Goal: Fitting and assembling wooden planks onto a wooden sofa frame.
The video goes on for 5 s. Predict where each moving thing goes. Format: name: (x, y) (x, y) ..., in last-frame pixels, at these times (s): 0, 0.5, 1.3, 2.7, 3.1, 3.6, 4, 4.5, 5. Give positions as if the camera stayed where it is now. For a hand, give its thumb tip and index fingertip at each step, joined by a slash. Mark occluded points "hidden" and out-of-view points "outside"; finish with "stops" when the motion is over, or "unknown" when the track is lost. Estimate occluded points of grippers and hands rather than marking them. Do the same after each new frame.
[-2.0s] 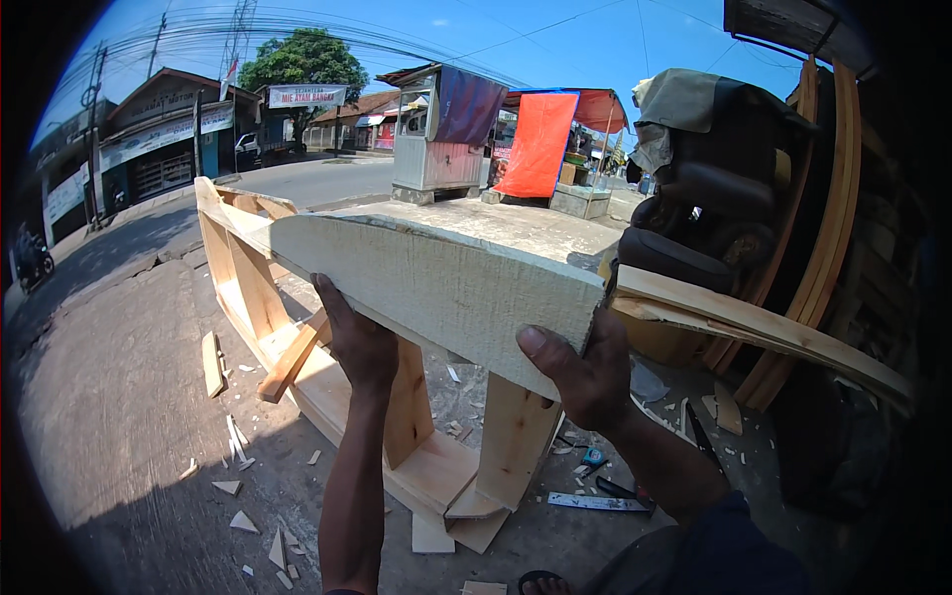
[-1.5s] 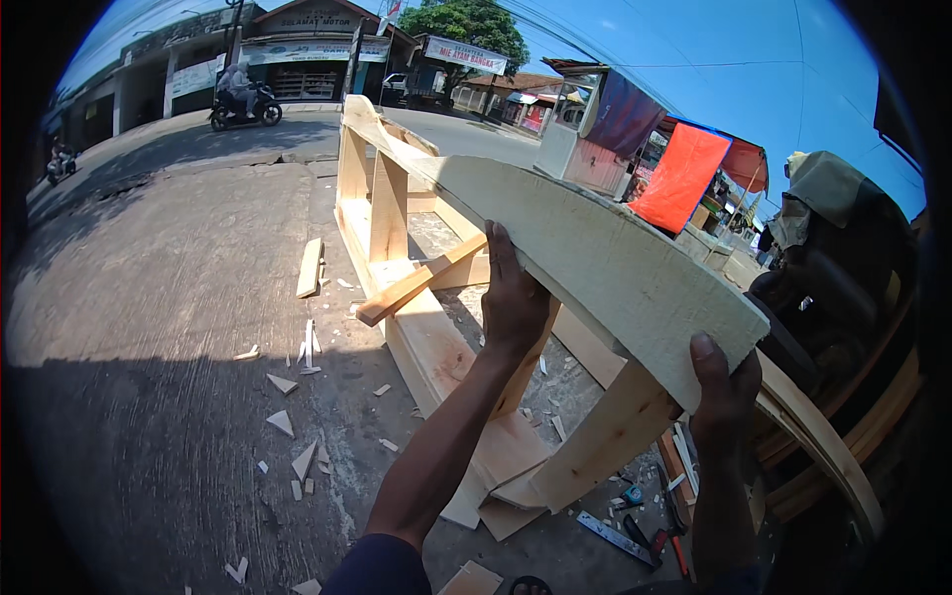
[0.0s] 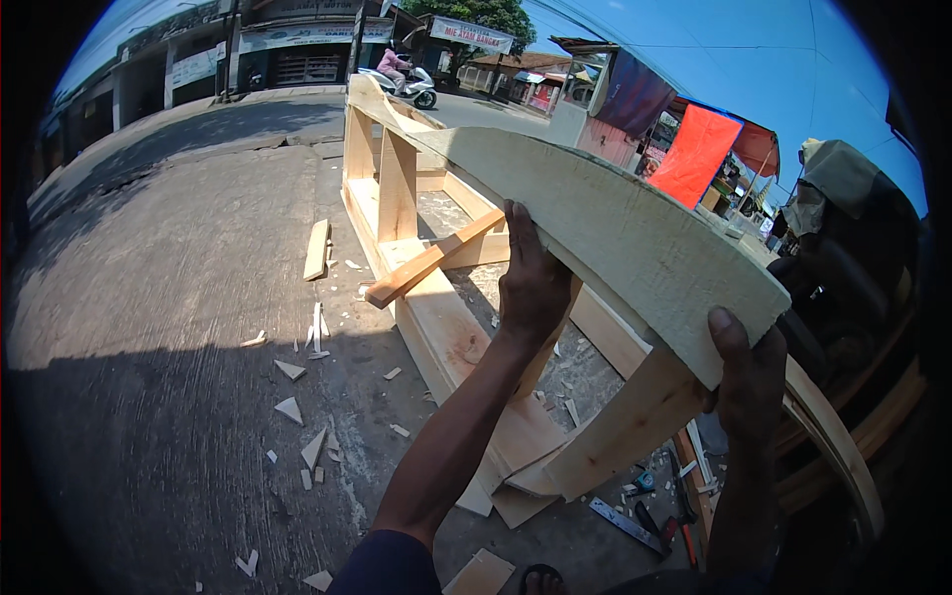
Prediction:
curved pale wooden plank: (632, 242) (628, 257) (629, 259) (595, 253) (643, 249) (650, 259) (650, 256) (657, 264) (642, 260)
left hand: (569, 251)/(554, 214) (558, 253)/(520, 204) (550, 252)/(534, 209) (557, 251)/(509, 200) (561, 242)/(526, 193) (559, 245)/(516, 197) (561, 245)/(523, 196) (492, 400)/(482, 385) (481, 405)/(474, 395)
right hand: (722, 307)/(709, 298) (711, 309)/(691, 296) (709, 309)/(690, 290) unknown

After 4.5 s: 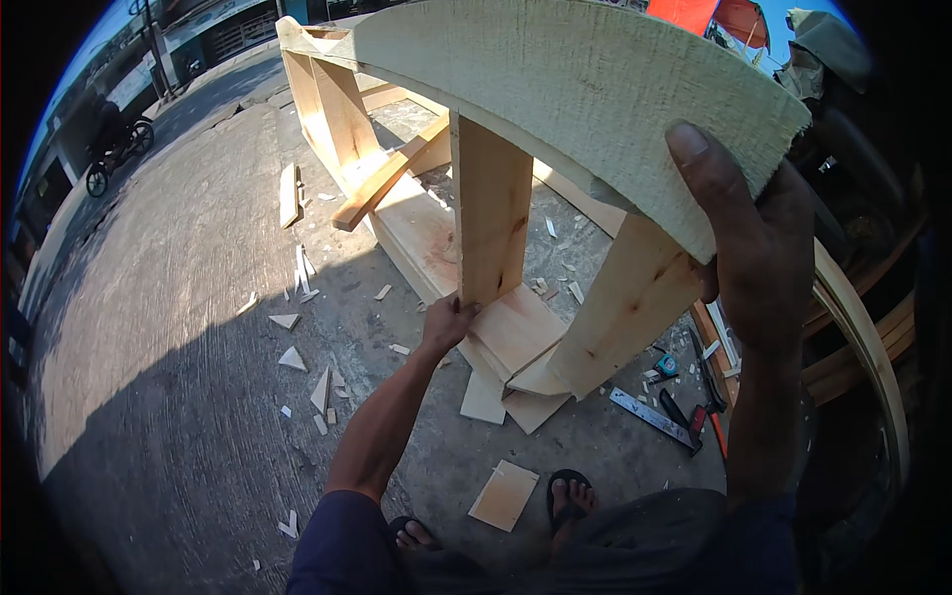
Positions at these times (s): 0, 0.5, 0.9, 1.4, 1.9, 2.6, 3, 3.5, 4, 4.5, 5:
curved pale wooden plank: (583, 92) (563, 93) (569, 91) (570, 83) (566, 81) (563, 89) (599, 90) (604, 55) (590, 47) (581, 85) (588, 84)
left hand: (484, 298)/(473, 283) (475, 305)/(467, 296) (478, 303)/(459, 292) (480, 309)/(465, 308) (479, 313)/(463, 302) (476, 314)/(463, 303) (471, 314)/(460, 303) (465, 314)/(457, 301) (463, 312)/(452, 298) (472, 315)/(460, 303) (472, 314)/(462, 302)
right hand: (690, 132)/(670, 141) (686, 123)/(664, 128) (675, 126)/(651, 123) (675, 138)/(656, 136) (668, 132)/(652, 143) (665, 133)/(651, 134) (646, 140)/(645, 142) (614, 145)/(648, 131) (608, 144)/(649, 127) (643, 144)/(653, 123) (642, 147)/(667, 128)

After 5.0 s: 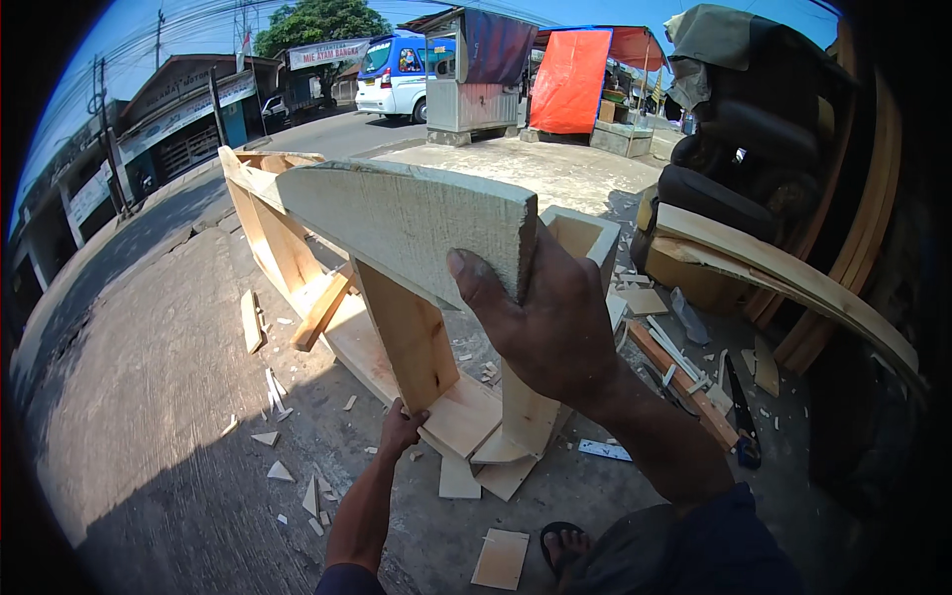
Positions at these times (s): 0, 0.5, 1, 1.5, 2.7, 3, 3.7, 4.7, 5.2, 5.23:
curved pale wooden plank: (416, 226) (409, 233) (419, 237) (418, 241) (403, 235) (397, 230) stops
right hand: (459, 262)/(490, 231) (454, 268)/(488, 234) (462, 258)/(482, 227) (462, 258)/(479, 233) (472, 249)/(492, 228) (478, 250)/(500, 224) stops

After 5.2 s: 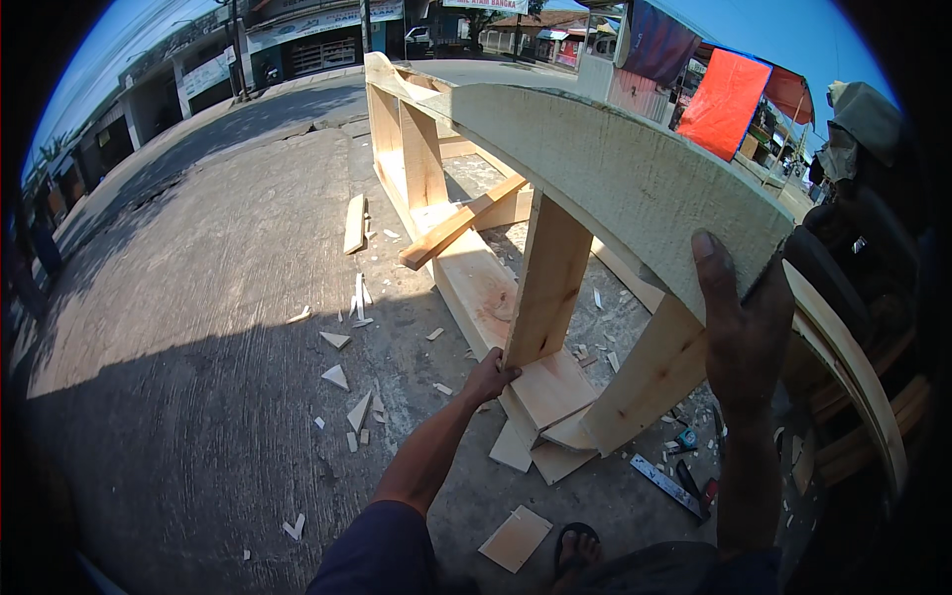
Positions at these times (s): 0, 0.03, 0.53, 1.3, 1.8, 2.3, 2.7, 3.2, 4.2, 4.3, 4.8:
curved pale wooden plank: (629, 180) (630, 180) (630, 180) (629, 180) (630, 179) (628, 179) (628, 179) (630, 176) (670, 179) (679, 180) (674, 169)
right hand: (710, 239)/(716, 223) (710, 239)/(716, 223) (709, 237)/(714, 224) (710, 239)/(715, 224) (709, 238)/(713, 224) (711, 238)/(715, 224) (709, 238)/(716, 225) (701, 242)/(711, 226) (782, 249)/(770, 246) (789, 250)/(778, 243) (799, 241)/(788, 235)

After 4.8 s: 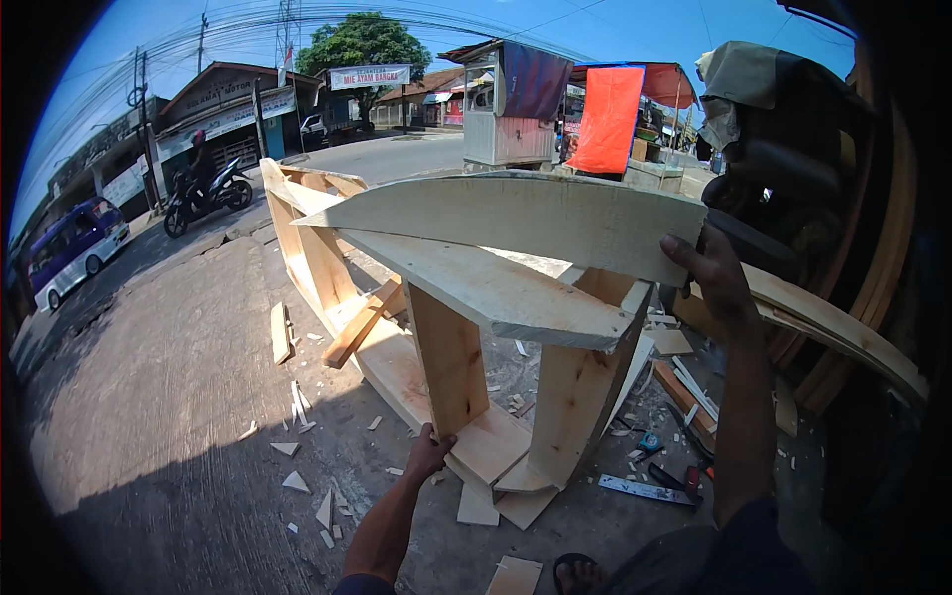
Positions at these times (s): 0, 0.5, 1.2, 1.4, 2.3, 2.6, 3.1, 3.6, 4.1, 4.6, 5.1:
curved pale wooden plank: (528, 217) (529, 214) (524, 215) (526, 214) (492, 257) (492, 251) (494, 246) stops
right hand: (668, 236)/(662, 231) (674, 221)/(661, 215) (664, 240)/(657, 238) (665, 237)/(657, 237) (605, 301)/(621, 272) (605, 299)/(613, 280) (614, 304)/(626, 297) (614, 300)/(634, 279) (611, 302)/(631, 282) stops

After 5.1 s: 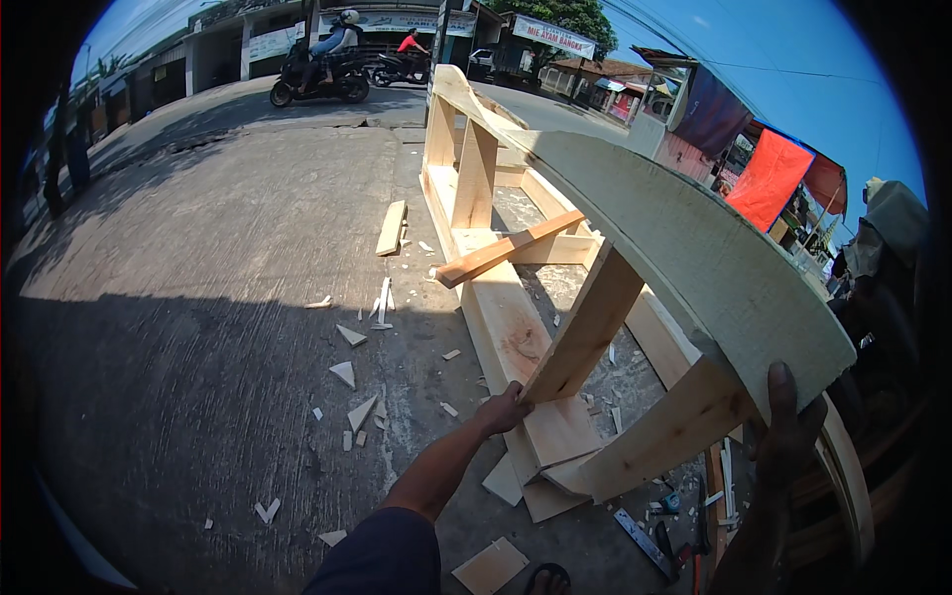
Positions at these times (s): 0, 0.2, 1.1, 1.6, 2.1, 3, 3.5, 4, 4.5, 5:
right hand: (772, 364)/(780, 348) (773, 365)/(779, 354) (772, 368)/(788, 368) (772, 367)/(786, 364) (773, 367)/(787, 364) (778, 364)/(776, 369) (771, 371)/(788, 364) (777, 368)/(785, 360) (750, 383)/(754, 363) (830, 401)/(796, 360)

